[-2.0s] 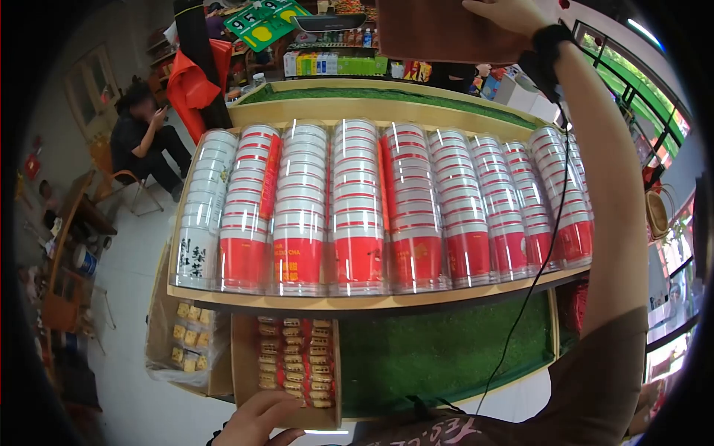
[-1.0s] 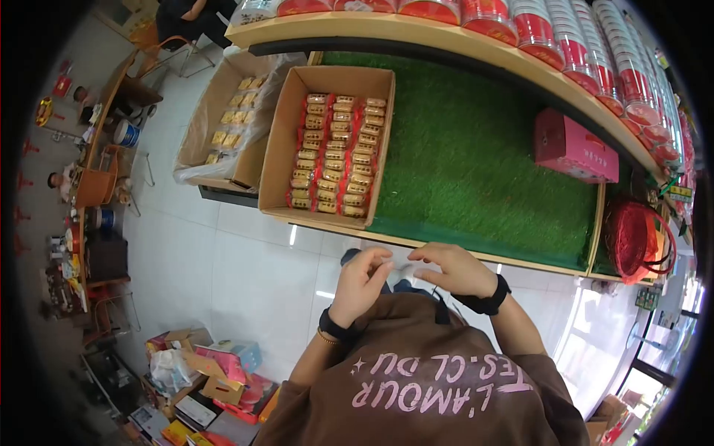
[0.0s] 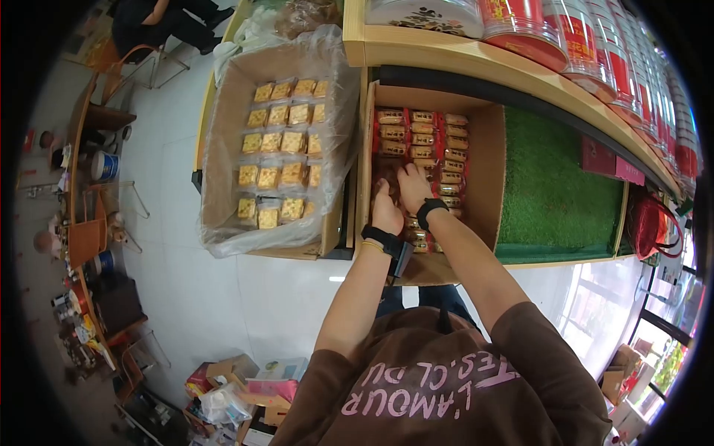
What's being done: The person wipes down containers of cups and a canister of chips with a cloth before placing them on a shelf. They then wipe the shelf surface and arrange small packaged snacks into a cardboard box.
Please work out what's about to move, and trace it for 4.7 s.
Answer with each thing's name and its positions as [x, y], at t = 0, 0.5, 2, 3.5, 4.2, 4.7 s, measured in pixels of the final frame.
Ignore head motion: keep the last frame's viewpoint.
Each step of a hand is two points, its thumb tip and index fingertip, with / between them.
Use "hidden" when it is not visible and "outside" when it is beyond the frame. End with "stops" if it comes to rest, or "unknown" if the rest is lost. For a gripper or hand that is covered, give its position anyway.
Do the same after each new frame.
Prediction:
red and gold snack packet: [399, 185] [425, 204] [498, 239] stops
red and gold snack packet: hidden hidden hidden [451, 206] [499, 224] [497, 223]
left hand: [381, 179]/[392, 176] [407, 202]/[427, 199] [436, 200]/[447, 204] [444, 195]/[451, 202] [505, 220]/[502, 209] [533, 241]/[529, 237]
right hand: [404, 196]/[398, 171] [438, 217]/[433, 191] [452, 219]/[456, 205] [452, 219]/[447, 212] [503, 228]/[504, 210] [499, 227]/[498, 215]

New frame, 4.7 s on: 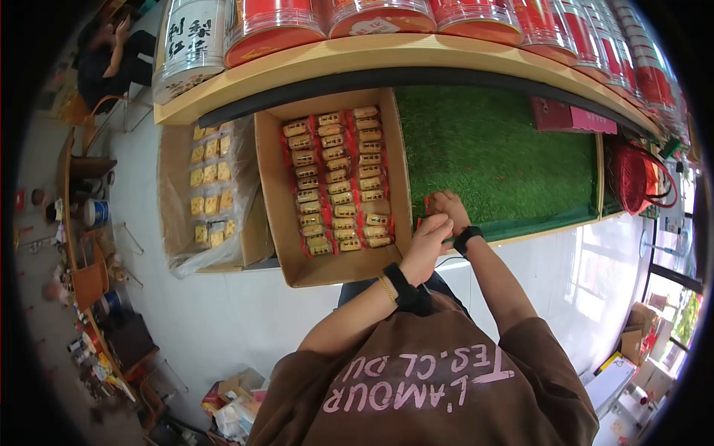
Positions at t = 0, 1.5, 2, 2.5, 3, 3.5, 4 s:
red and gold snack packet: hidden [360, 213] [366, 214] [447, 199] [424, 201] stops
left hand: [447, 222]/[449, 217] [357, 200]/[362, 206] [368, 204]/[372, 196] [456, 208]/[458, 207] [369, 208]/[377, 203] [345, 206]/[362, 212] [345, 208]/[364, 213]
right hand: [434, 211]/[431, 198] [366, 220]/[370, 209] [379, 210]/[376, 198] [448, 201]/[448, 190] [429, 198]/[428, 190] [361, 225]/[364, 222] [365, 227]/[370, 222]

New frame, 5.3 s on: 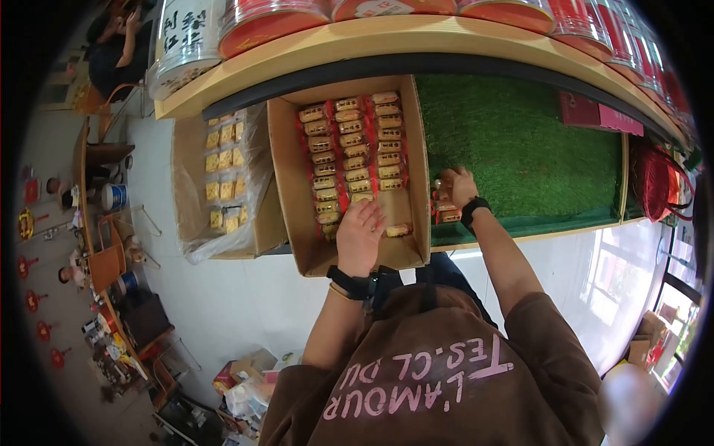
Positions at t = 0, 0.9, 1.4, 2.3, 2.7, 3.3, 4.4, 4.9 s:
red and gold snack packet: [397, 231] [382, 220] [367, 219] [443, 169] [444, 170] [446, 171] hidden hidden
red and gold snack packet: hidden hidden hidden [389, 184] [389, 184] [383, 173] [453, 164] [444, 161]
left hand: [354, 203]/[368, 200] [366, 197]/[376, 204] [362, 196]/[372, 206] [363, 186]/[373, 183] [363, 185]/[377, 188] [355, 170]/[384, 177] [457, 184]/[457, 169] [448, 173]/[455, 174]
right hand: [450, 184]/[446, 170] [391, 228]/[392, 225] [374, 218]/[381, 217] [453, 172]/[446, 160] [407, 165]/[402, 152] [386, 186]/[388, 178] [459, 179]/[458, 156] [452, 160]/[445, 148]

